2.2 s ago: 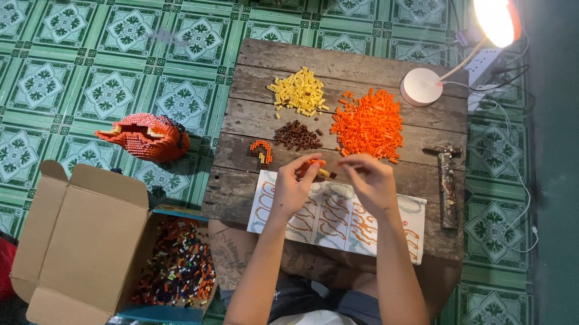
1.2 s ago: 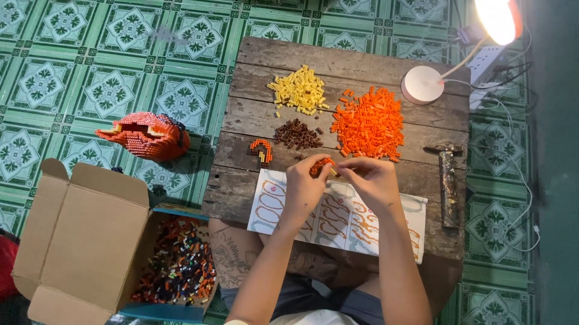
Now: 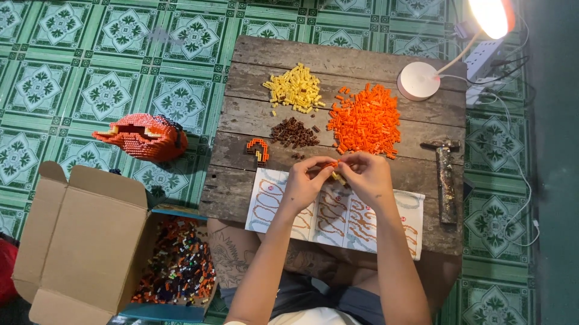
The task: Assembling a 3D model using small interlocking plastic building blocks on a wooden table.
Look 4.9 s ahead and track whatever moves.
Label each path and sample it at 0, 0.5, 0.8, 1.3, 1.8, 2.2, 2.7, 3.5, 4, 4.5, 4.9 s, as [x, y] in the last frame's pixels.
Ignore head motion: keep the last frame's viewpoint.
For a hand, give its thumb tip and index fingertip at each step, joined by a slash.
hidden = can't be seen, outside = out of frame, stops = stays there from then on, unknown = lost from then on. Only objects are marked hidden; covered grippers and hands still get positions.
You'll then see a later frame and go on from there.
left hand: [334, 170]/[337, 164] [331, 164]/[334, 153] [328, 166]/[328, 152] [332, 163]/[333, 157] [339, 167]/[342, 160] [334, 166]/[334, 157] [330, 164]/[334, 155] [336, 167]/[337, 161] [341, 171]/[342, 164] [334, 163]/[336, 156] [332, 165]/[334, 158]
right hand: [341, 167]/[341, 161] [338, 163]/[338, 156] [347, 160]/[345, 153] [338, 163]/[340, 156] [349, 157]/[350, 153] [341, 163]/[339, 160] [356, 167]/[357, 154] [342, 165]/[340, 161] stops

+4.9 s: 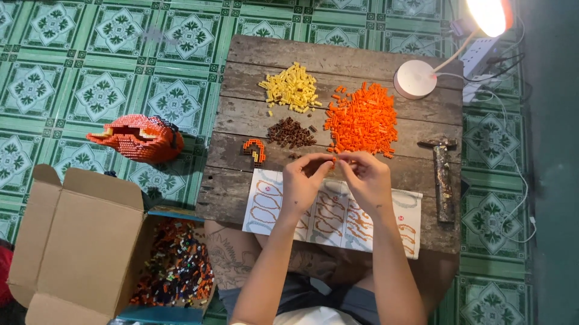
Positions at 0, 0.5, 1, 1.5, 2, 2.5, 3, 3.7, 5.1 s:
small orange, yellow and brown block cluster: [332, 161] [324, 165] [328, 161] [332, 165] [333, 160] [330, 162] [329, 167] [333, 163] [363, 158]
left hand: [330, 165]/[332, 158] [326, 163]/[326, 158] [327, 163]/[326, 153] [328, 168]/[327, 161] [323, 165]/[325, 159] [323, 167]/[324, 161] [325, 169]/[324, 166] [313, 154]/[315, 149] [354, 156]/[353, 153]
right hand: [340, 162]/[337, 157] [340, 165]/[339, 162] [329, 167]/[330, 160] [327, 168]/[329, 162] [329, 164]/[331, 155] [331, 166]/[331, 157] [331, 167]/[330, 159] [336, 163]/[334, 152] [367, 161]/[371, 149]

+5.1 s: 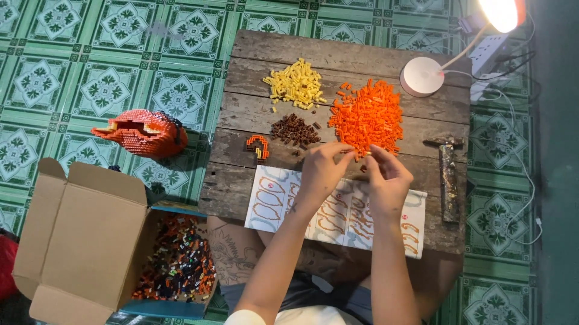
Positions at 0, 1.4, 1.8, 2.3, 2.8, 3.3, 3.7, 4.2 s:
small orange, yellow and brown block cluster: [363, 156] [328, 162] [318, 158] [323, 168] [283, 162] [278, 154] [269, 156] [265, 157]
left hand: [353, 153]/[353, 150] [327, 164]/[322, 161] [320, 162]/[317, 159] [326, 171]/[324, 165] [287, 163]/[287, 159] [277, 157]/[282, 151] [270, 158]/[271, 154] [267, 160]/[267, 155]
right hand: [366, 158]/[371, 147] [337, 166]/[339, 159] [332, 169]/[335, 165] [334, 161]/[334, 155] [295, 210]/[291, 205] [301, 113]/[304, 115] [302, 81]/[303, 79] [285, 87]/[286, 85]

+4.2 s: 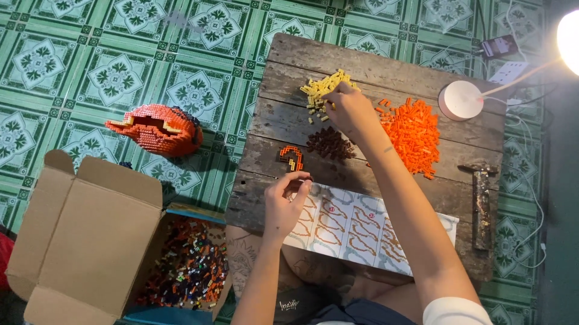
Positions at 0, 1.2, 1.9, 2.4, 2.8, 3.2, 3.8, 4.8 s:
small orange, yellow and brown block cluster: [307, 179] [355, 141] [352, 141] [350, 147] [351, 143] [353, 151] hidden hidden
curved orange block piece with brown and yellow section: [291, 156] [291, 156] [291, 156] [291, 156] [291, 156] [291, 156] [333, 120] [375, 121]
left hand: [309, 183]/[309, 177] [352, 139]/[355, 136] [348, 138]/[352, 135] [343, 147]/[348, 146] [344, 147]/[345, 144] [304, 142]/[303, 134] [332, 130]/[330, 119] [373, 121]/[380, 120]
right hand: [328, 101]/[327, 99] [359, 144]/[359, 138] [353, 143]/[353, 140] [348, 151]/[356, 147] [358, 140]/[361, 138] [350, 150]/[351, 146] [362, 139]/[362, 126] [399, 128]/[402, 115]

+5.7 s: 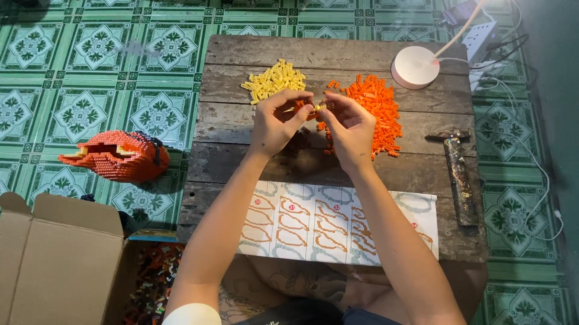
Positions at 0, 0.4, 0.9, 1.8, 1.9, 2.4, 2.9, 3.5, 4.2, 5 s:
curved orange block piece with brown and yellow section: [312, 109] [311, 110] [308, 108] [315, 119] [316, 120] [320, 98] [328, 95] [327, 96] [327, 92] hidden
left hand: [312, 105]/[310, 96] [311, 105]/[309, 95] [316, 111]/[313, 98] [317, 107]/[316, 103] [317, 108]/[318, 106] [304, 92]/[303, 92] [313, 106]/[315, 100] [314, 106]/[314, 104] [313, 108]/[316, 102] [280, 100]/[282, 61]
right hand: [317, 111]/[325, 94] [318, 109]/[325, 96] [325, 105]/[326, 90] [318, 110]/[323, 94] [319, 109]/[322, 95] [307, 118]/[317, 92] [320, 112]/[329, 93] [322, 113]/[327, 97] [324, 109]/[325, 98] [305, 150]/[301, 158]

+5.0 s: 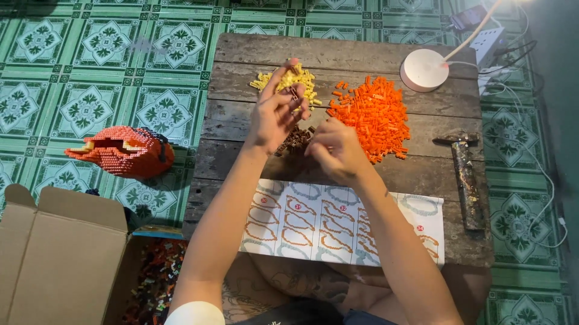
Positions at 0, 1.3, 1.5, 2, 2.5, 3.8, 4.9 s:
left hand: [290, 98]/[293, 59] [307, 102]/[302, 84] [307, 98]/[309, 88] [308, 103]/[309, 93] [311, 103]/[309, 95] [316, 102]/[319, 93] [316, 107]/[314, 100]
right hand: [313, 149]/[308, 157] [318, 115]/[327, 109] [315, 115]/[317, 112] [319, 115]/[317, 110] [317, 115]/[319, 109] [322, 108]/[321, 97] [343, 113]/[338, 109]

